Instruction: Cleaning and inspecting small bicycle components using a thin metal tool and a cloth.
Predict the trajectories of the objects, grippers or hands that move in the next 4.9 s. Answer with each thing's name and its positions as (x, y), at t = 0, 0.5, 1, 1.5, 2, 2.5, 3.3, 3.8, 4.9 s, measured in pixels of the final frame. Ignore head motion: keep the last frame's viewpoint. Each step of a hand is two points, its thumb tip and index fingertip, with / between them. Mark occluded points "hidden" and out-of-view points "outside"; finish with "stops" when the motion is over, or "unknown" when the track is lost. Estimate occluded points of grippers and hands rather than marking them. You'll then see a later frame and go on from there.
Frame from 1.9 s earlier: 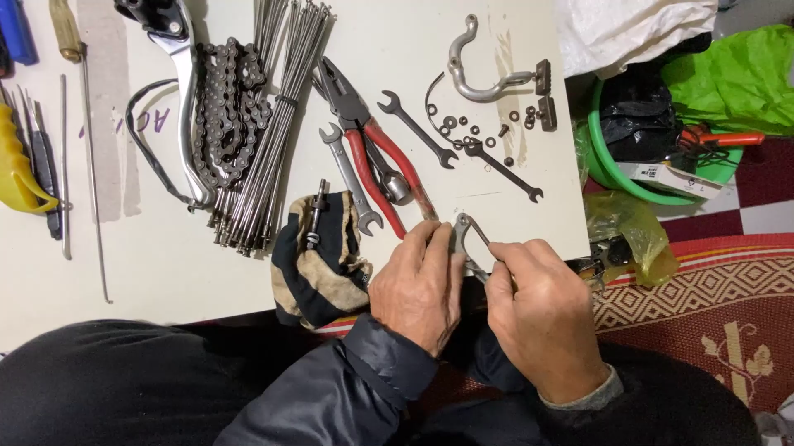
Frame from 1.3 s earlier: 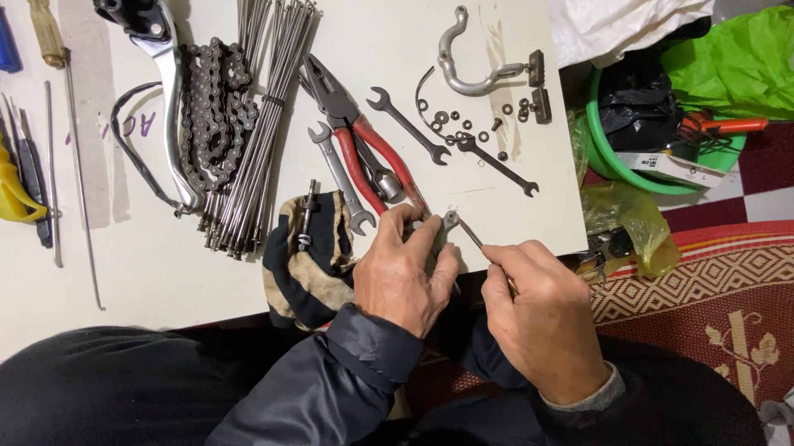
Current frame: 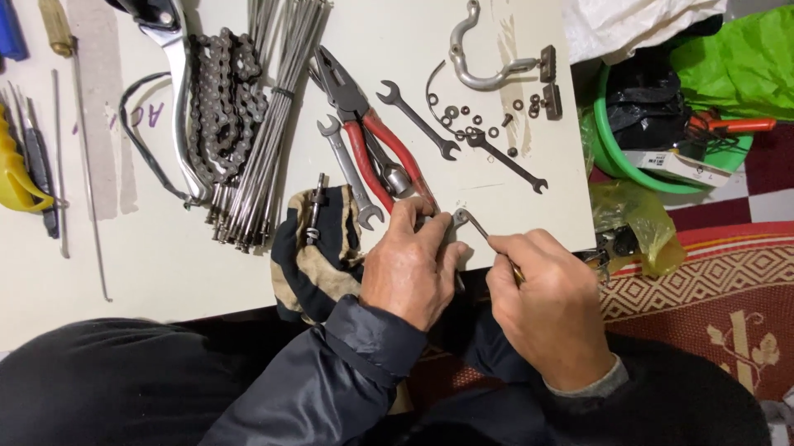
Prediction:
right hand: (506, 251)/(488, 243) (506, 251)/(488, 243) (505, 252)/(489, 243) (508, 251)/(492, 245) (509, 258)/(490, 251) (506, 259)/(487, 249) (509, 259)/(495, 249) (509, 250)/(488, 242) (523, 250)/(499, 244)

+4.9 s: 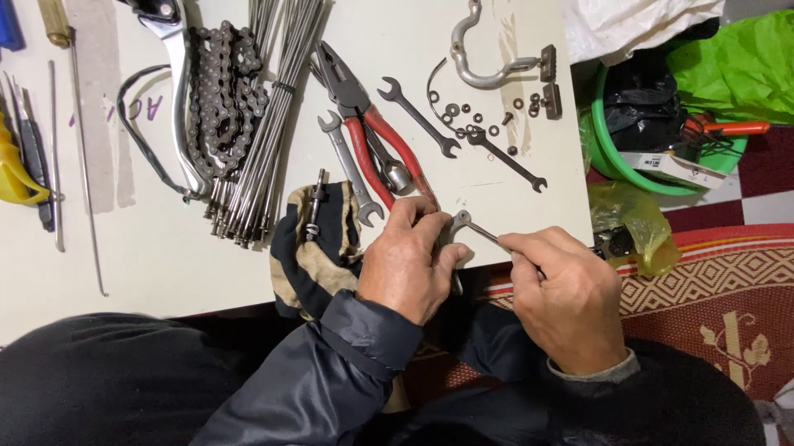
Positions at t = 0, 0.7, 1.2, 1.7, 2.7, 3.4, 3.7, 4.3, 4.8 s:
silver brake caliper arm: (452, 233) (450, 233) (450, 234) (452, 235) (454, 247) stops
thin metal tool: (496, 240) (496, 240) (494, 240) (492, 240) (490, 247) (484, 248) (483, 248) (478, 247) (476, 251)
left hand: (464, 247)/(445, 219) (466, 248)/(446, 217) (464, 247)/(448, 221) (466, 250)/(447, 219) (470, 279)/(448, 232) (453, 274)/(444, 237) stops
right hand: (522, 247)/(499, 241) (506, 246)/(497, 246) (503, 246)/(496, 243) (497, 240)/(496, 246) (497, 251)/(490, 258) (493, 257)/(480, 245) (492, 256)/(479, 247) (485, 261)/(476, 241) (484, 263)/(473, 249)

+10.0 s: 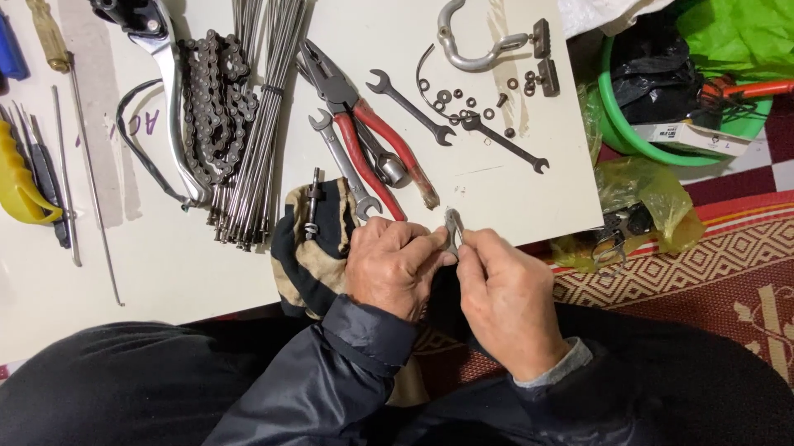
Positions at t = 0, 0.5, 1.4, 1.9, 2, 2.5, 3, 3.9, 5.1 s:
right hand: (461, 250)/(457, 244) (465, 253)/(461, 245) (463, 252)/(460, 248) (463, 249)/(458, 249) (463, 246)/(460, 245) (462, 252)/(457, 250) (459, 255)/(456, 254) (461, 255)/(458, 243) (483, 238)/(468, 233)

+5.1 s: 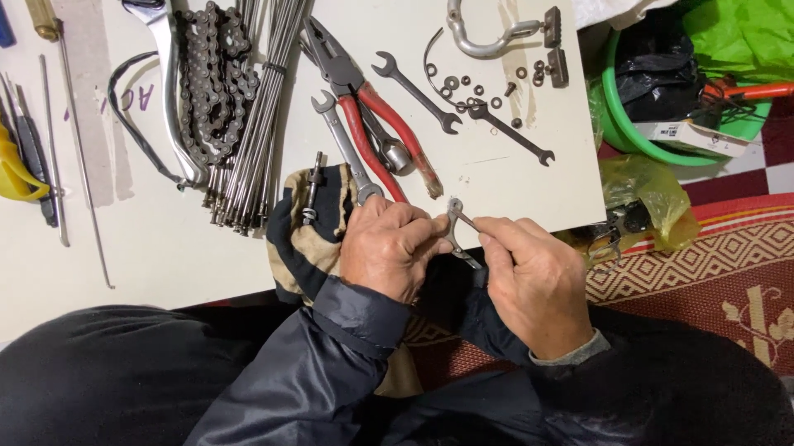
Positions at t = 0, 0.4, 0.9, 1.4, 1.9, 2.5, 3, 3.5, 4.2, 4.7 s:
right hand: (488, 228)/(473, 223) (491, 228)/(474, 223) (494, 232)/(477, 230) (493, 228)/(481, 224) (498, 225)/(483, 224) (498, 225)/(483, 224) (494, 225)/(479, 224) (490, 225)/(476, 225) (481, 246)/(476, 229) (476, 253)/(472, 235)

